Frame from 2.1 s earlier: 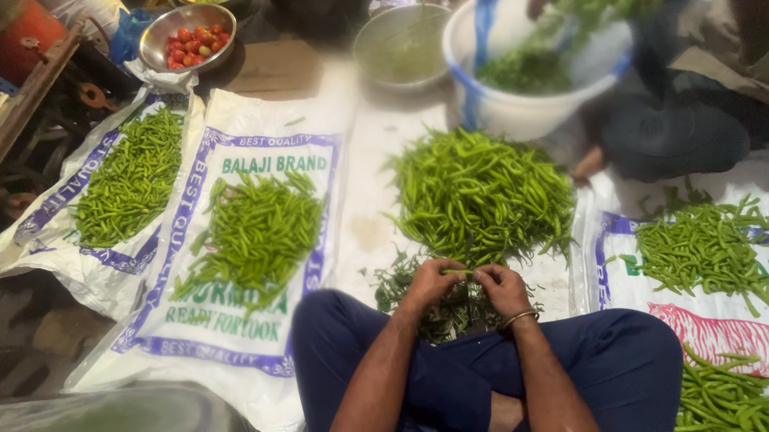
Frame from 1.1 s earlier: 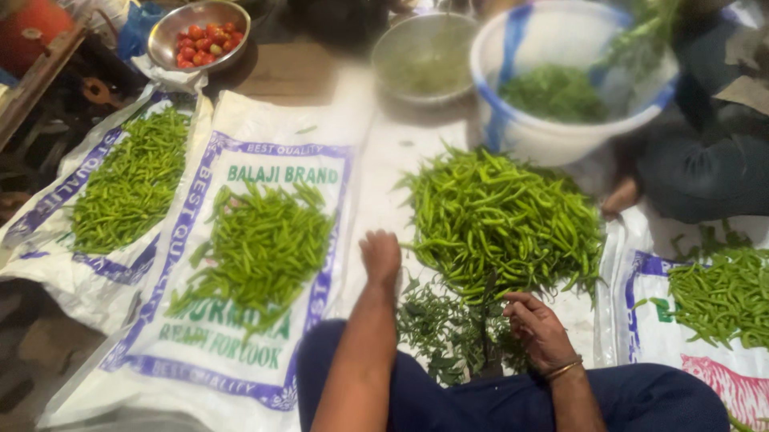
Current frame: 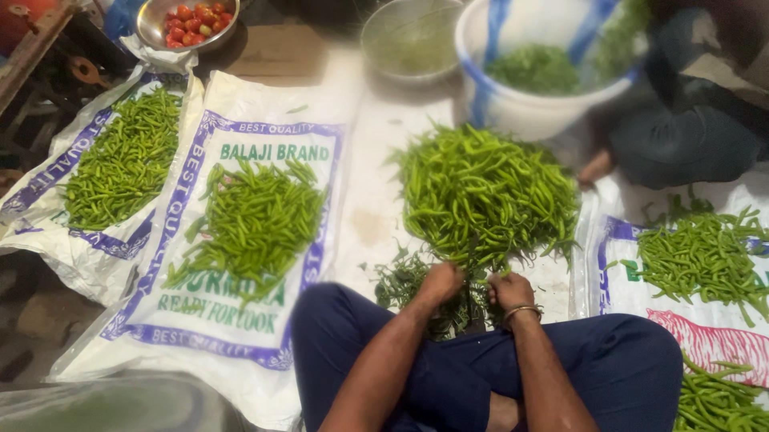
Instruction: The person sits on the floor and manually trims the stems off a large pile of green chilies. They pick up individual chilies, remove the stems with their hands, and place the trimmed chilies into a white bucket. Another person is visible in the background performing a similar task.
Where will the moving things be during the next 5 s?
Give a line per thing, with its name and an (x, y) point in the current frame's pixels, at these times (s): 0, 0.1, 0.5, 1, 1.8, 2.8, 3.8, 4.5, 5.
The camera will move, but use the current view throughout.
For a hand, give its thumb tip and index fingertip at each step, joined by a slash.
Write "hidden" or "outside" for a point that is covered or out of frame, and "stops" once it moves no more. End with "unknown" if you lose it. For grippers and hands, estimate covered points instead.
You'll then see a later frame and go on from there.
green chili: hidden hidden (466, 267) (387, 219) hidden hidden hidden hidden hidden
green chili: hidden hidden hidden hidden hidden (520, 264) (472, 270) hidden hidden
left hand: (461, 271)/(456, 273) (456, 276)/(451, 276) (475, 272)/(472, 258) (397, 215)/(392, 213) (413, 223)/(415, 220) (447, 249)/(447, 245) (469, 274)/(469, 261) (376, 217)/(377, 219) (410, 228)/(402, 229)
right hand: (492, 274)/(491, 280) (492, 267)/(491, 271) (488, 266)/(484, 265) (562, 250)/(560, 246) (503, 269)/(502, 264) (504, 260)/(501, 259) (490, 267)/(488, 265) (546, 259)/(549, 256) (497, 285)/(497, 279)

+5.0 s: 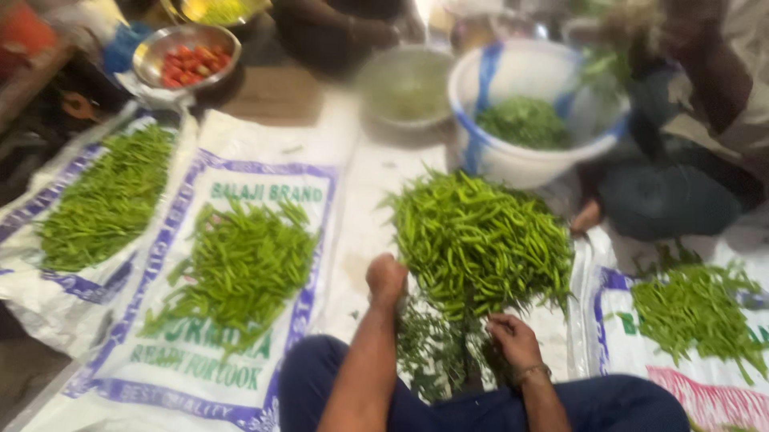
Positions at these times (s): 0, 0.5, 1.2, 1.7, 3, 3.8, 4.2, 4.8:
green chili: hidden (471, 305) (466, 318) (459, 317) hidden hidden hidden hidden
green chili: hidden hidden hidden hidden (416, 261) (454, 312) (457, 323) (378, 265)
left hand: (402, 265)/(393, 267) (464, 308)/(467, 306) (448, 314)/(447, 311) (458, 329)/(459, 314) (402, 256)/(410, 262) (448, 316)/(446, 316) (461, 328)/(460, 316) (384, 265)/(375, 264)
right hand: (490, 327)/(490, 321) (475, 318)/(476, 302) (483, 321)/(486, 318) (479, 318)/(477, 314) (478, 324)/(471, 313) (477, 319)/(478, 319) (476, 322)/(475, 311) (550, 301)/(550, 297)

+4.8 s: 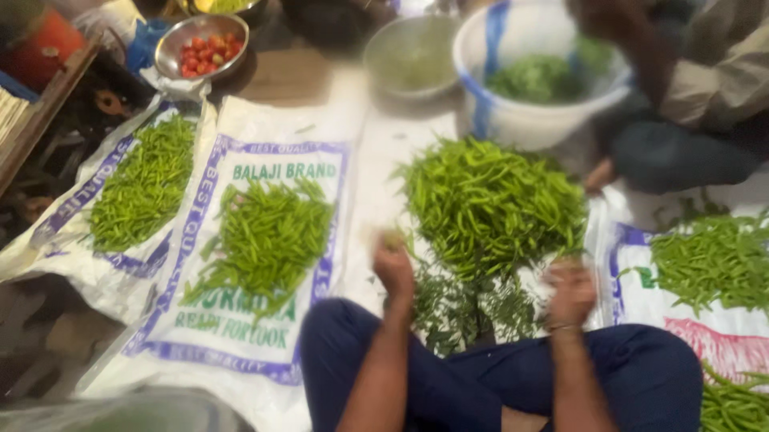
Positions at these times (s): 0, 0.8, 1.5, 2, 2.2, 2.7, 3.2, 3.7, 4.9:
green chili: hidden hidden hidden hidden (468, 266) (481, 280) (488, 283) (469, 281) hidden
left hand: (399, 239)/(390, 239) (444, 244)/(444, 241) (409, 256)/(408, 256) (423, 249)/(421, 257) (465, 270)/(466, 273) (462, 271)/(462, 274) (465, 299)/(454, 292) (471, 282)/(471, 278) (465, 289)/(459, 288)
right hand: (563, 264)/(563, 260) (493, 296)/(488, 289) (602, 300)/(584, 264) (477, 292)/(474, 283) (477, 287)/(474, 272) (500, 279)/(498, 272) (502, 282)/(498, 278) (486, 280)/(485, 280) (473, 287)/(471, 281)

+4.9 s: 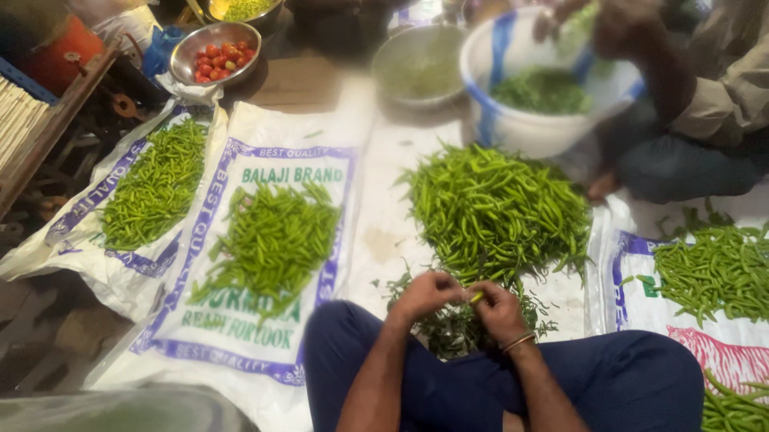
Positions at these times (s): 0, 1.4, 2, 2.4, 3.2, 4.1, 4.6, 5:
left hand: (463, 296)/(457, 294) (464, 268)/(459, 273) (469, 320)/(474, 315) (442, 343)/(449, 337) (410, 265)/(412, 273) (439, 277)/(435, 279) (445, 286)/(441, 288) (449, 286)/(445, 288)
right hand: (471, 294)/(469, 288) (511, 292)/(509, 282) (515, 283)/(517, 278) (591, 257)/(597, 260) (581, 287)/(584, 287) (567, 244)/(575, 246) (531, 253)/(534, 241) (571, 236)/(572, 218)

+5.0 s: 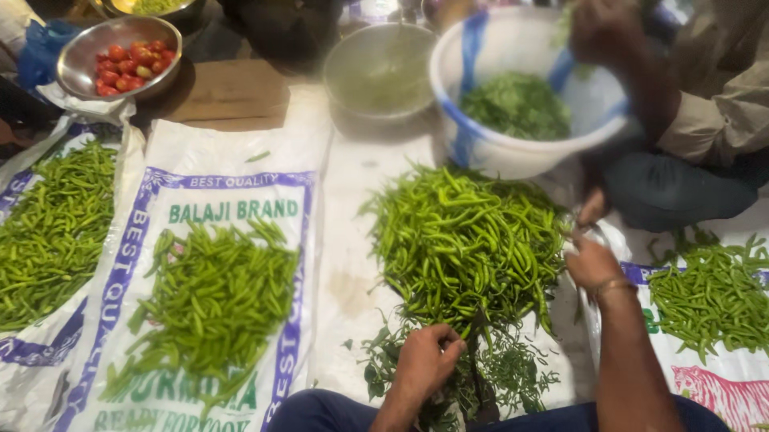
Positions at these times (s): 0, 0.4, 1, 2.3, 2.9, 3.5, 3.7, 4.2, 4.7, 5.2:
green chili: hidden hidden hidden (546, 316) (505, 342) (495, 354) (487, 349) hidden hidden hidden
green chili: hidden hidden hidden hidden hidden hidden hidden hidden (549, 331) (514, 338)
left hand: (463, 343)/(455, 342) (464, 349)/(459, 349) (463, 352)/(457, 350) (457, 353)/(449, 345) (469, 347)/(467, 341) (484, 364)/(482, 354) (477, 351)/(474, 345) (345, 324)/(348, 320) (433, 319)/(434, 321) (471, 344)/(469, 337)
right hand: (572, 256)/(569, 233) (515, 183)/(535, 181) (535, 220)/(548, 216) (552, 328)/(546, 309) (504, 349)/(500, 337) (504, 359)/(497, 344) (498, 352)/(495, 347) (588, 299)/(580, 301) (533, 340)/(529, 329) (493, 344)/(492, 338)

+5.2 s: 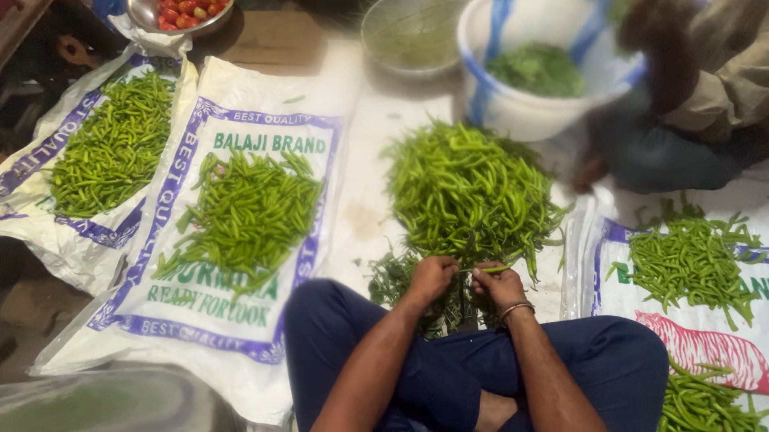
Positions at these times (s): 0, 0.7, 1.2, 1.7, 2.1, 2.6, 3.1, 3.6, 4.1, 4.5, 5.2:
green chili: hidden hidden hidden hidden hidden (482, 265) (480, 266) (464, 265) hidden hidden hidden
left hand: (456, 268)/(455, 265) (471, 277)/(472, 266) (464, 269)/(461, 264) (400, 219)/(394, 226) (421, 206)/(416, 210) (450, 253)/(442, 246) (457, 262)/(454, 261) (469, 271)/(468, 259) (376, 222)/(371, 218) (428, 238)/(431, 242) (450, 255)/(447, 257)
right hand: (475, 271)/(476, 269) (482, 269)/(480, 268) (479, 267)/(478, 267) (513, 256)/(514, 250) (511, 258)/(509, 253) (494, 262)/(494, 265) (490, 263)/(492, 267) (485, 266)/(483, 260) (581, 248)/(575, 249) (522, 258)/(534, 259) (485, 262)/(484, 266)

